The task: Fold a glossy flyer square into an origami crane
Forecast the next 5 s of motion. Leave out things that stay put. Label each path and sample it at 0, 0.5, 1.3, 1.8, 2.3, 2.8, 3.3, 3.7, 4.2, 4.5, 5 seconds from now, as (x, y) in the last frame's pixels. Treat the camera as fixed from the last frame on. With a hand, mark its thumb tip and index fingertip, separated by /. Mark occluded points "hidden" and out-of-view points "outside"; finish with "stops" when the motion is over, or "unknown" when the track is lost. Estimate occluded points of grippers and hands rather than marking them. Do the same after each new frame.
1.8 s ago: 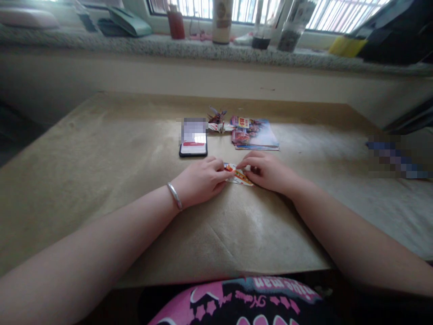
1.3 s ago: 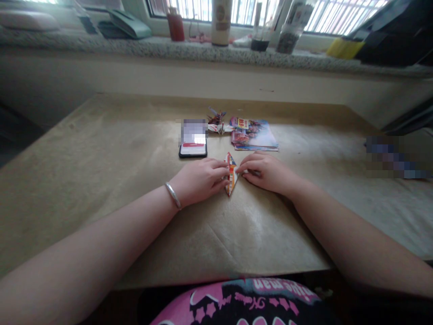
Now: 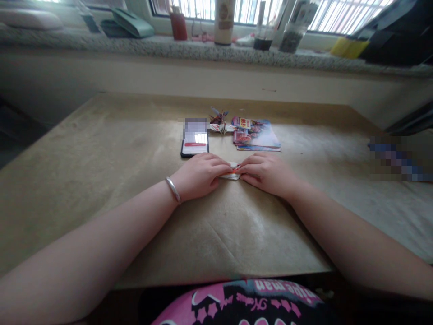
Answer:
left hand: (218, 176)/(232, 172) (230, 177)/(228, 176) (229, 177)/(222, 178) (227, 175)/(220, 178) (225, 177)/(229, 175) (225, 178)/(232, 176) (226, 179)/(231, 176) (226, 179)/(230, 177) (227, 179)/(228, 178) (226, 179)/(227, 178) (224, 179)/(222, 181)

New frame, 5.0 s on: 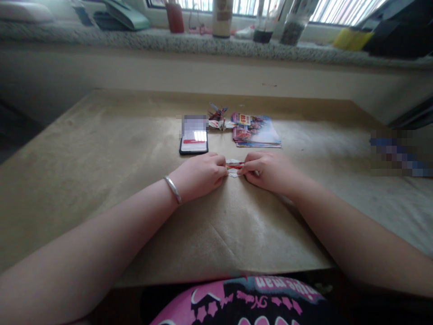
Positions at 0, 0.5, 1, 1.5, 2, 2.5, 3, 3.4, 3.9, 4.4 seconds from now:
left hand: (224, 176)/(222, 178) (218, 176)/(218, 179) (219, 175)/(220, 177) (225, 172)/(224, 170) (230, 171)/(226, 166) (230, 175)/(226, 168) (231, 175)/(230, 167) (227, 174)/(227, 164) (227, 172)/(230, 161) (223, 165)/(228, 166)
right hand: (246, 173)/(241, 177) (251, 173)/(244, 177) (256, 174)/(249, 177) (241, 168)/(237, 162) (236, 173)/(233, 166) (235, 169)/(238, 169) (237, 168)/(241, 172) (236, 169)/(239, 169) (235, 168)/(235, 169) (239, 166)/(239, 170)

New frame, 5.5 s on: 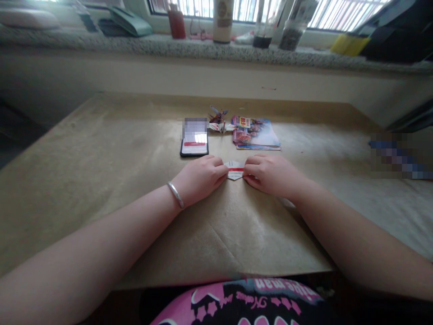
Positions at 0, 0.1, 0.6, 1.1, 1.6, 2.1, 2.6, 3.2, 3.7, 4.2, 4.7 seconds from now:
left hand: (226, 176)/(222, 178) (226, 176)/(224, 178) (228, 175)/(222, 177) (226, 174)/(221, 176) (224, 176)/(221, 179) (222, 175)/(226, 175) (222, 178)/(232, 174) (222, 177)/(228, 175) (225, 179)/(226, 176) (226, 179)/(226, 177) (226, 178)/(223, 179)
right hand: (245, 176)/(244, 177) (245, 175)/(244, 176) (236, 179)/(235, 176) (235, 173)/(237, 176) (236, 172)/(239, 175) (236, 171)/(239, 174) (239, 173)/(238, 173) (240, 173)/(237, 176) (240, 174)/(237, 177) (241, 174)/(237, 178) (244, 175)/(239, 178)

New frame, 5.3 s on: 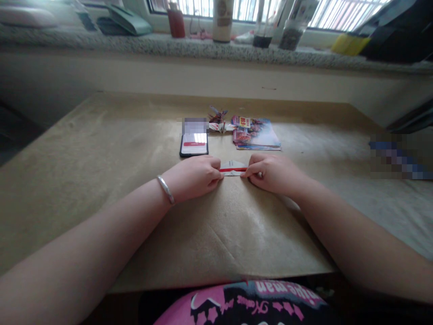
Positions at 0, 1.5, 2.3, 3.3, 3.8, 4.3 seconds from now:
left hand: (221, 179)/(216, 183) (227, 178)/(229, 174) (224, 178)/(232, 175) (225, 177)/(229, 173) (224, 175)/(220, 178) (225, 175)/(227, 175)
right hand: (250, 176)/(243, 179) (243, 175)/(239, 172) (248, 173)/(233, 171) (234, 179)/(233, 176) (235, 175)/(237, 177) (239, 176)/(237, 177)

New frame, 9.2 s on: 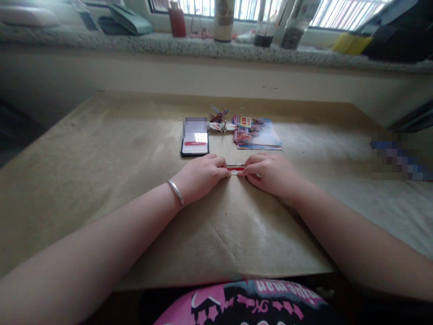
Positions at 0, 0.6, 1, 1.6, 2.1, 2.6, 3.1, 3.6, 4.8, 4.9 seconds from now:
left hand: (225, 174)/(226, 176) (215, 176)/(219, 180) (211, 178)/(214, 182) (220, 175)/(228, 170) (228, 173)/(229, 171) (227, 169)/(227, 171) (225, 168)/(227, 168) (226, 167)/(230, 166) (230, 170)/(226, 171) (229, 169)/(225, 172)
right hand: (247, 174)/(241, 177) (256, 173)/(250, 178) (257, 174)/(250, 178) (241, 175)/(238, 174) (240, 171)/(239, 173) (241, 167)/(239, 168) (240, 165)/(235, 166) (239, 163)/(237, 165) (242, 171)/(241, 170) (243, 172)/(241, 170)

